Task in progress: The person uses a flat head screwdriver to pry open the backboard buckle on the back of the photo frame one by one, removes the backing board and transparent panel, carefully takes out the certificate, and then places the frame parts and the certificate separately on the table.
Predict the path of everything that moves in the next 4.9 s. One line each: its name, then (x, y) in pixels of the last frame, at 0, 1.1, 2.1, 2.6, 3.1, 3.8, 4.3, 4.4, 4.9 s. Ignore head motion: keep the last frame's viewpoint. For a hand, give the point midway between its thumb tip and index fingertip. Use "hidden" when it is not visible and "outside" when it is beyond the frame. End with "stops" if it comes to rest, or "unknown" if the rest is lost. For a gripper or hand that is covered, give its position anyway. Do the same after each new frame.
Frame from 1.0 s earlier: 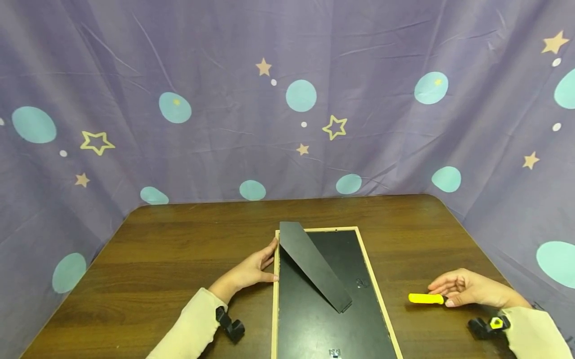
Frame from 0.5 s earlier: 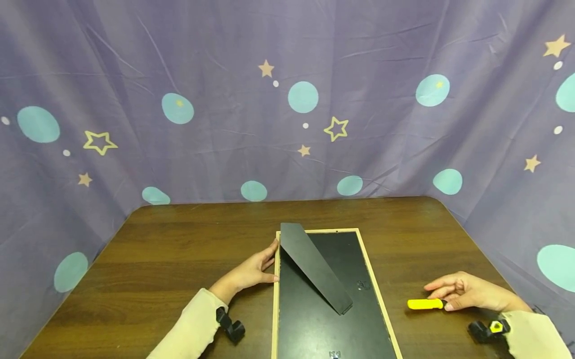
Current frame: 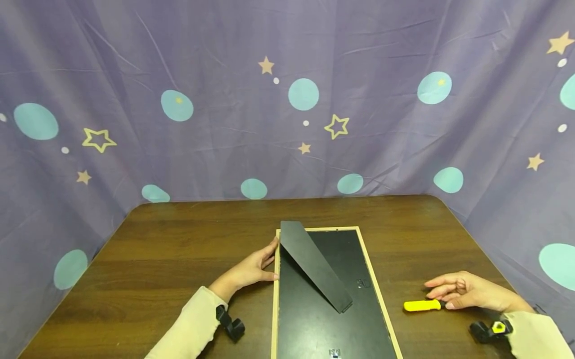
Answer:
right hand: (432, 295) (429, 281) (351, 265) (328, 275) (321, 284) (322, 283) (323, 279) (323, 278) (334, 279)

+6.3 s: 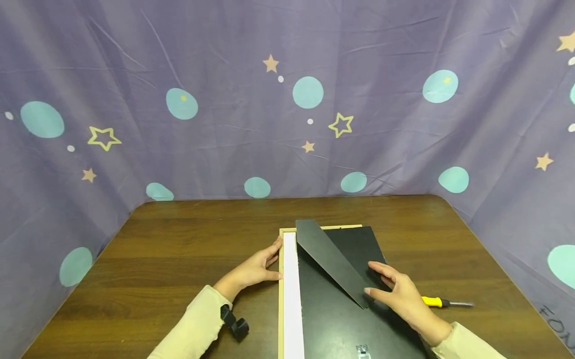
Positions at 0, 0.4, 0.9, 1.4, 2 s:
black backing board with stand: (350, 294) (350, 294) (350, 292) (353, 288) (395, 249)
right hand: (360, 276) (384, 281) (383, 280) (386, 273) (431, 246)

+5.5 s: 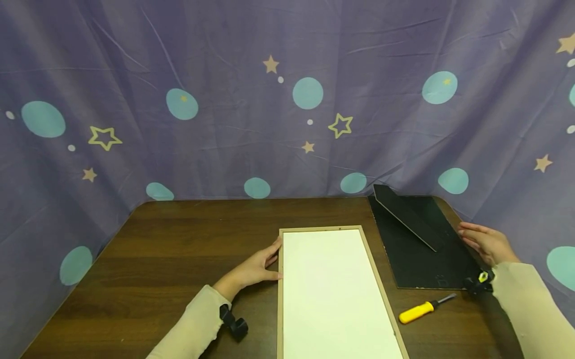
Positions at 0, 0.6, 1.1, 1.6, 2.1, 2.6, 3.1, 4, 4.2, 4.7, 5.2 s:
right hand: (454, 228) (432, 216) (383, 223) (349, 235) (346, 234) (344, 240) (343, 243) (342, 246) (341, 246) (340, 244) (343, 241)

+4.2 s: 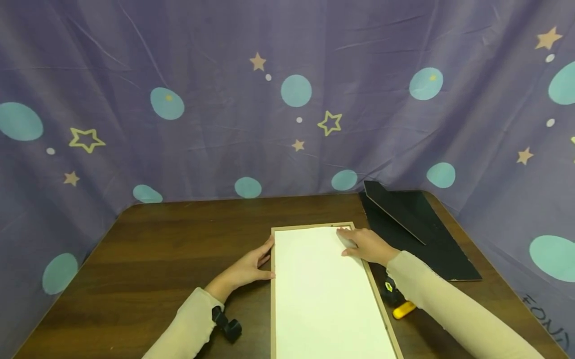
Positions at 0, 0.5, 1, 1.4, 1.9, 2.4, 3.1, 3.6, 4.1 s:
right hand: (333, 243) (332, 241) (335, 238) (337, 241) (339, 240) (340, 242) (338, 243) (336, 243) (343, 231)

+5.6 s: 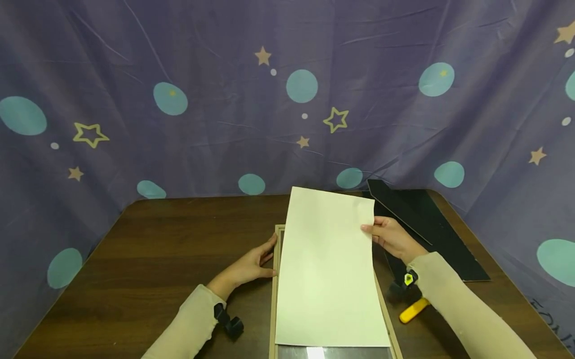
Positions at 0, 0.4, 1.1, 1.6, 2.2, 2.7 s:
white paper certificate: (329, 264) (334, 272) (346, 273) (348, 274) (354, 273) (349, 278)
right hand: (356, 226) (361, 237) (376, 226) (376, 226) (386, 224) (382, 218)

